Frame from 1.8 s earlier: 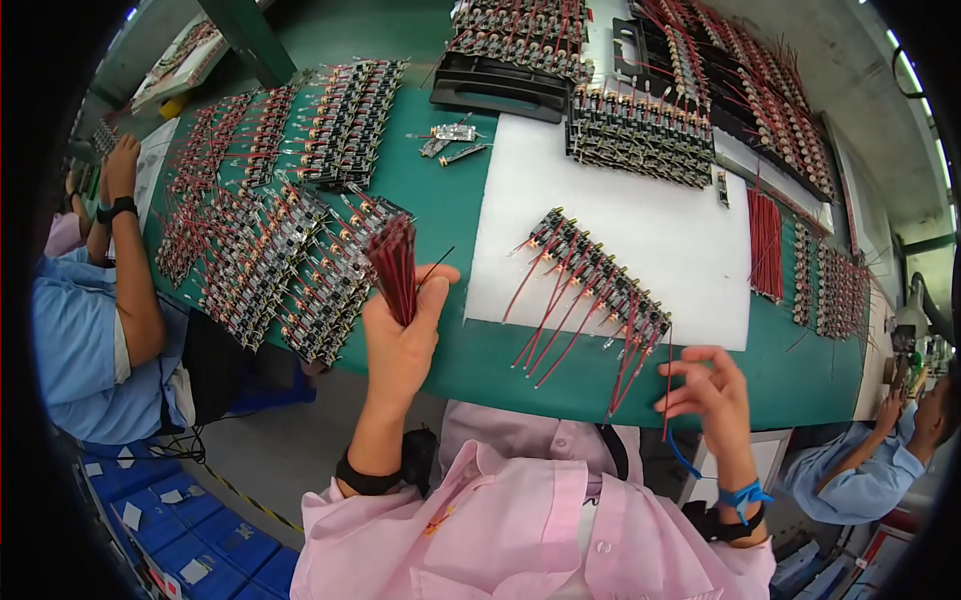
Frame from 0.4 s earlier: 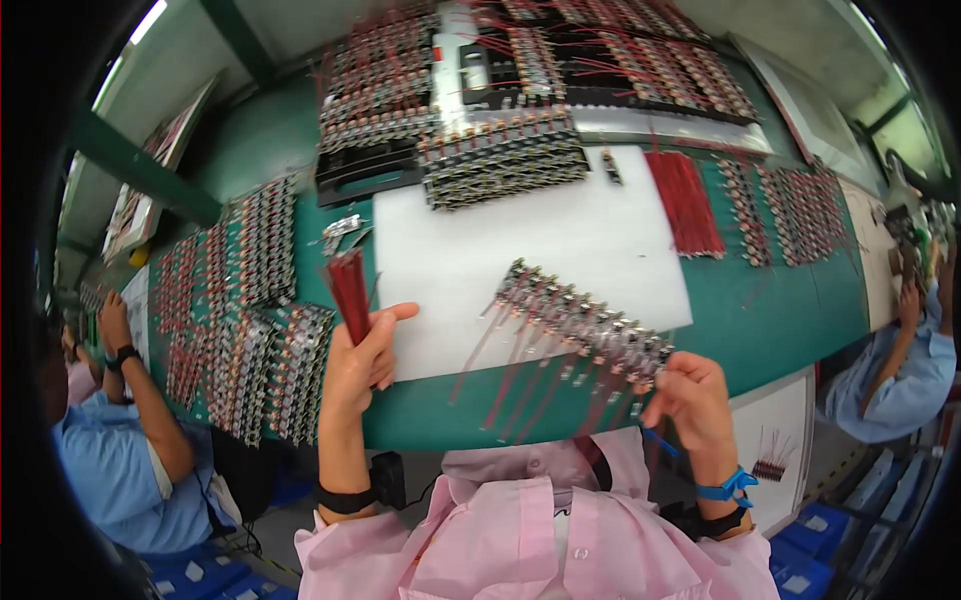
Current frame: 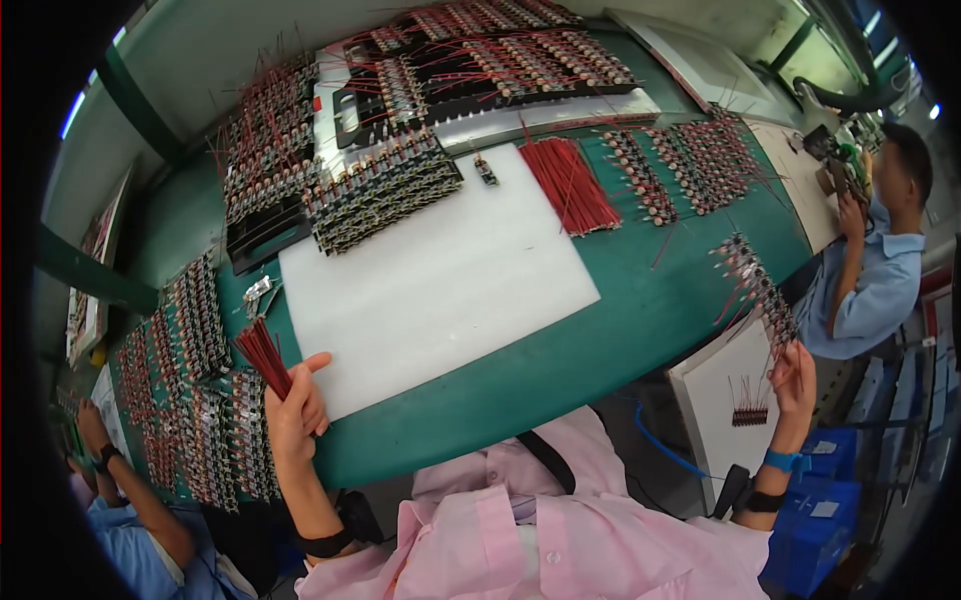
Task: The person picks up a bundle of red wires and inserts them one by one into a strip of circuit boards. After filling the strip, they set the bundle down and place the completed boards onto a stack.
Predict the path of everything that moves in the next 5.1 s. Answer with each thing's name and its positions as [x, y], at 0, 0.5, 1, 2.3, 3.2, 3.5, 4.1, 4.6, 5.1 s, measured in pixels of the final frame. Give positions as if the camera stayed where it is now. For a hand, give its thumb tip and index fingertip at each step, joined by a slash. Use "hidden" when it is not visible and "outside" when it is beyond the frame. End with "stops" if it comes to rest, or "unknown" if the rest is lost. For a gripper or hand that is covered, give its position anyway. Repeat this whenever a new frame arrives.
bundle of red wires: [266, 360] [255, 381] [252, 387] [250, 498] [250, 508] [336, 477] [394, 419] [405, 395] [323, 414]
circuit board strip with long red wires: [758, 289] [777, 242] stops
circuit board strip: [252, 435] [252, 435] [252, 435] [267, 430] [292, 419] [363, 375] [369, 343] [364, 334] [364, 334]
left hand: [306, 365]/[328, 360] [291, 378]/[309, 370] [290, 380]/[308, 380] [263, 491]/[271, 499] [277, 493]/[288, 500] [369, 477]/[373, 464] [444, 427]/[443, 394] [450, 400]/[462, 378] [336, 398]/[375, 395]
right hand: [796, 345]/[790, 346] [803, 283]/[800, 284] [792, 284]/[789, 282] [262, 355]/[266, 352] [302, 325]/[315, 320] [356, 275]/[359, 275] [325, 297]/[312, 291] [396, 303]/[385, 301] [425, 416]/[424, 408]

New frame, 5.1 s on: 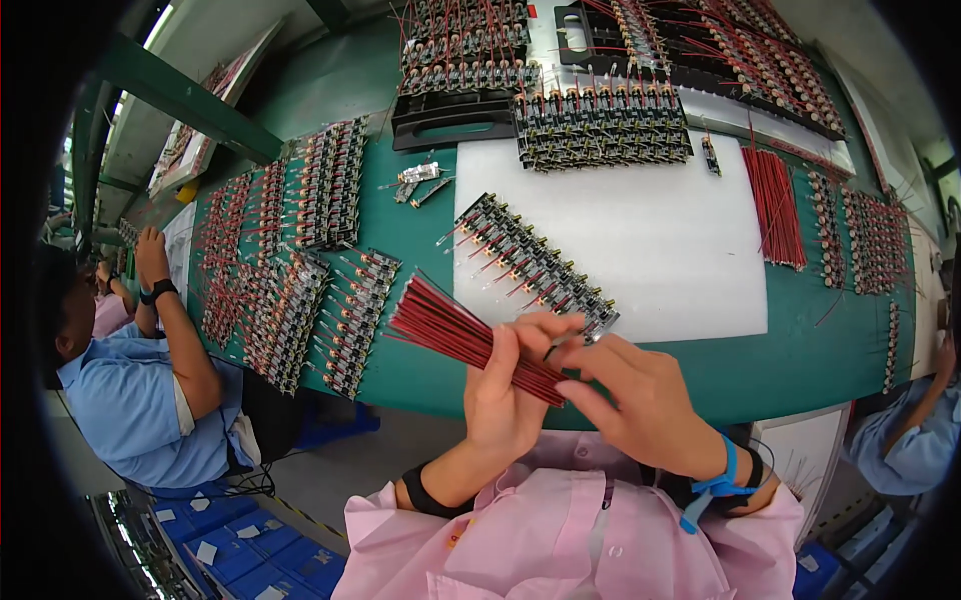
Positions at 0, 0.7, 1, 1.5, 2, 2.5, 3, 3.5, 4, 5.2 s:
bundle of red wires: [468, 339] [555, 348] [575, 350] [550, 347] [569, 373] [422, 417] [431, 415] [547, 449] [602, 423] hidden
single red wire: hidden [674, 274] [676, 280] [691, 323] [684, 328] [692, 280] [700, 291] [687, 275] [678, 245] [686, 255]
left hand: [491, 327]/[541, 339] [581, 365]/[588, 361] [599, 373]/[597, 367] [591, 384]/[591, 388] [584, 388]/[581, 384] [494, 383]/[482, 396] [494, 376]/[481, 393] [555, 384]/[511, 391] [597, 373]/[553, 375] unknown
right hand: [581, 381]/[585, 372] [638, 340]/[630, 346] [621, 361]/[615, 358] [610, 384]/[611, 376] [612, 380]/[614, 378] [638, 309]/[642, 312] [635, 313]/[637, 309] [636, 307]/[640, 306] stops

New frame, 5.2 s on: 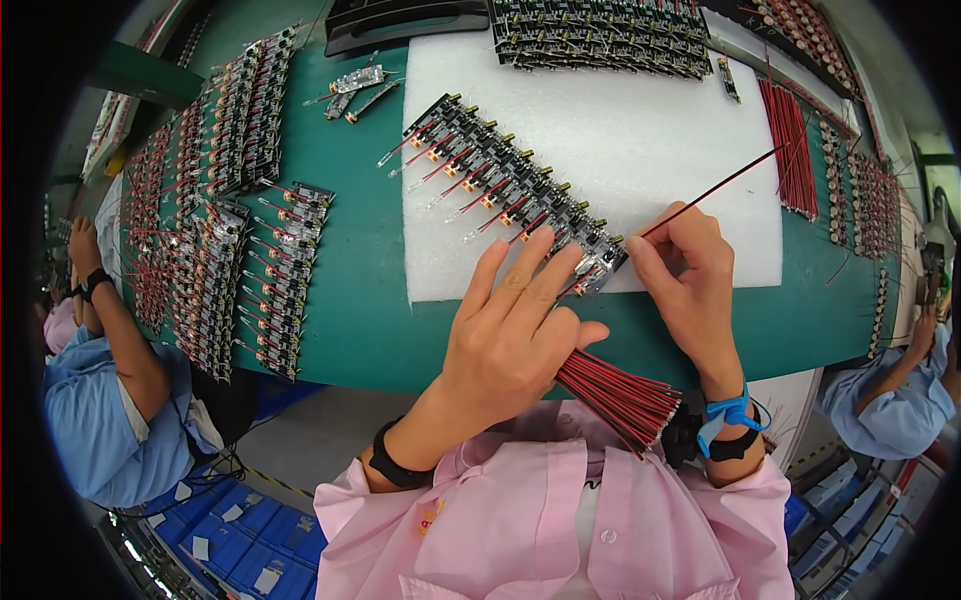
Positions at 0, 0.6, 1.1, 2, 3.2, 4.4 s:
bundle of red wires: hidden [614, 394] [494, 478] [398, 179] [357, 209] [924, 242]
single red wire: [712, 189] [704, 253] [569, 332] [527, 330] stops
single red wire: hidden hidden hidden [435, 99] [608, 171] hidden
right hand: [637, 245]/[652, 249] [636, 254]/[643, 250] [640, 272]/[633, 253] [522, 189]/[532, 187] [567, 260]/[562, 259] unknown

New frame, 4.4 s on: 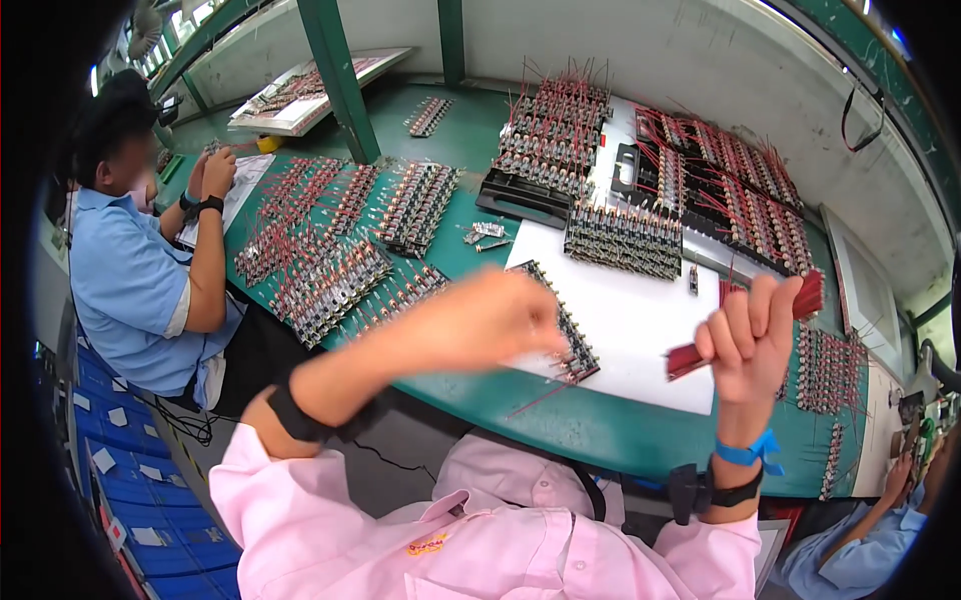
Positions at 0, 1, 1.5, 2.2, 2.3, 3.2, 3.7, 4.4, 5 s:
bundle of red wires: [743, 325] [724, 354] [727, 356] [722, 339] [715, 337] [709, 337] [735, 344] [655, 352] [605, 439]
circuit board strip: [429, 115] [443, 127] [448, 120] [387, 125] [370, 148] [392, 198] [387, 207] [396, 205] [396, 205]
left hand: [560, 335]/[535, 326] [425, 127]/[424, 124] [429, 119]/[420, 113] [356, 148]/[340, 150] [353, 169]/[338, 172] [365, 217]/[359, 217] [373, 210]/[365, 212] [615, 434]/[655, 370] [582, 433]/[588, 389]
right hand: [793, 277]/[761, 335] [721, 320]/[725, 347] [722, 320]/[726, 346] [710, 307]/[723, 337] [707, 304]/[721, 334] [700, 320]/[712, 334] [721, 316]/[720, 343] [645, 330]/[603, 395] [515, 474]/[501, 438]

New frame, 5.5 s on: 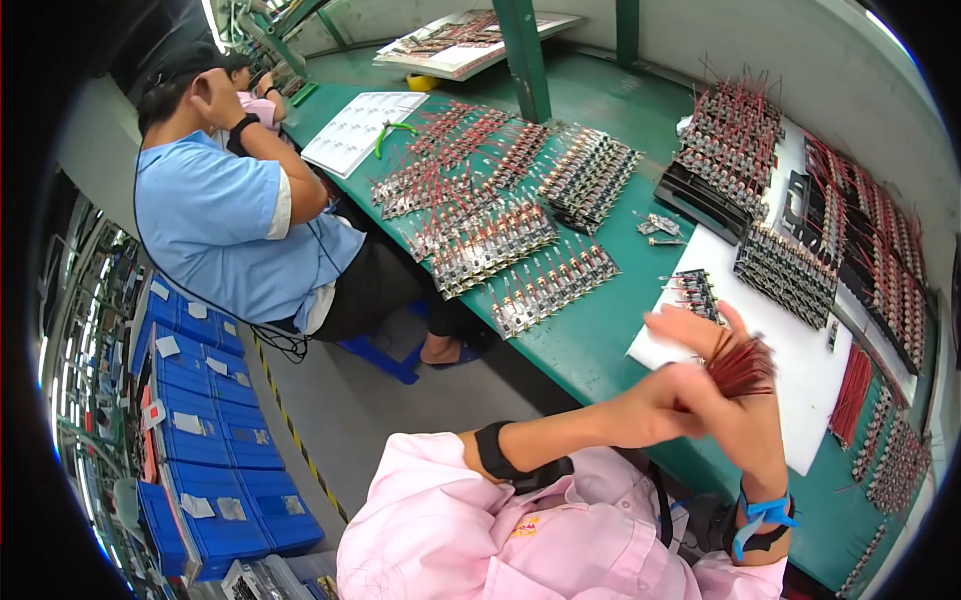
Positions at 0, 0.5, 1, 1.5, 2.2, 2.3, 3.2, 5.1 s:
bundle of red wires: [736, 371] [600, 350] [671, 316] [605, 279] [569, 353] [577, 335] [703, 360] hidden
single red wire: hidden hidden hidden [762, 298] [773, 309] [776, 308] [791, 340] [798, 386]
left hand: [711, 420]/[720, 398] [628, 357]/[616, 382] [708, 330]/[747, 342] [653, 298]/[685, 318] [615, 346]/[598, 359] [625, 342]/[612, 353] [711, 374]/[707, 373] unknown
right hand: [672, 381]/[670, 348] [740, 426]/[748, 400] [714, 369]/[713, 359] [740, 356]/[739, 362] [735, 349]/[731, 356] [731, 352]/[728, 357] [726, 383]/[728, 377] [744, 391]/[747, 398]

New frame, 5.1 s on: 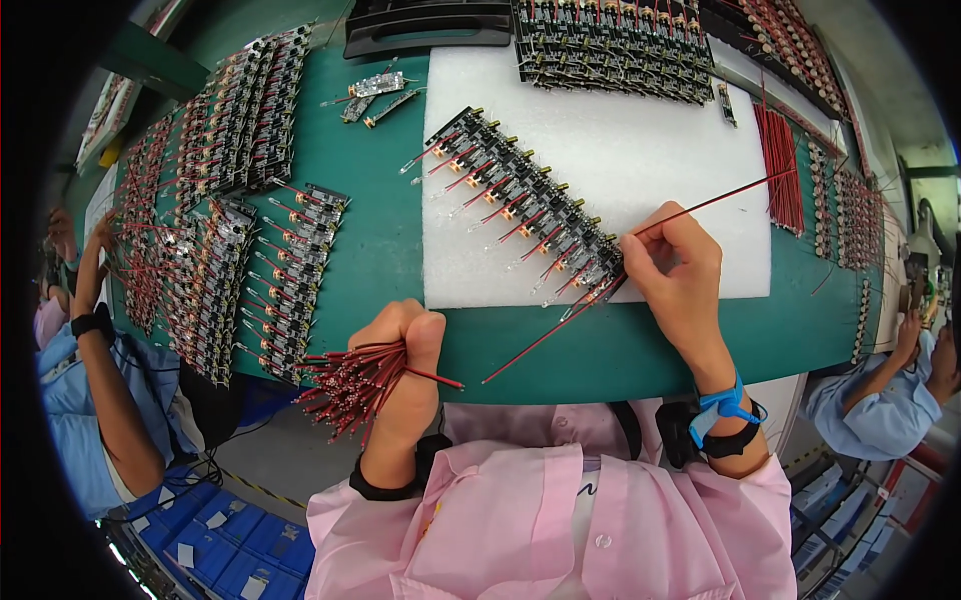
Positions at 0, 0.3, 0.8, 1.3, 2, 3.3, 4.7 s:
bundle of red wires: hidden [364, 385] [351, 362] [324, 242] [355, 293] [496, 276] [492, 358]
single red wire: [713, 199] [705, 231] [579, 332] [544, 365] hidden hidden hidden
single red wire: hidden hidden hidden hidden hidden [682, 167] [693, 191]
right hand: [634, 239]/[643, 246] [631, 246]/[640, 246] [632, 264]/[628, 252] [664, 249]/[661, 238] [529, 335]/[526, 327] [598, 311]/[589, 313] [547, 374]/[550, 367]

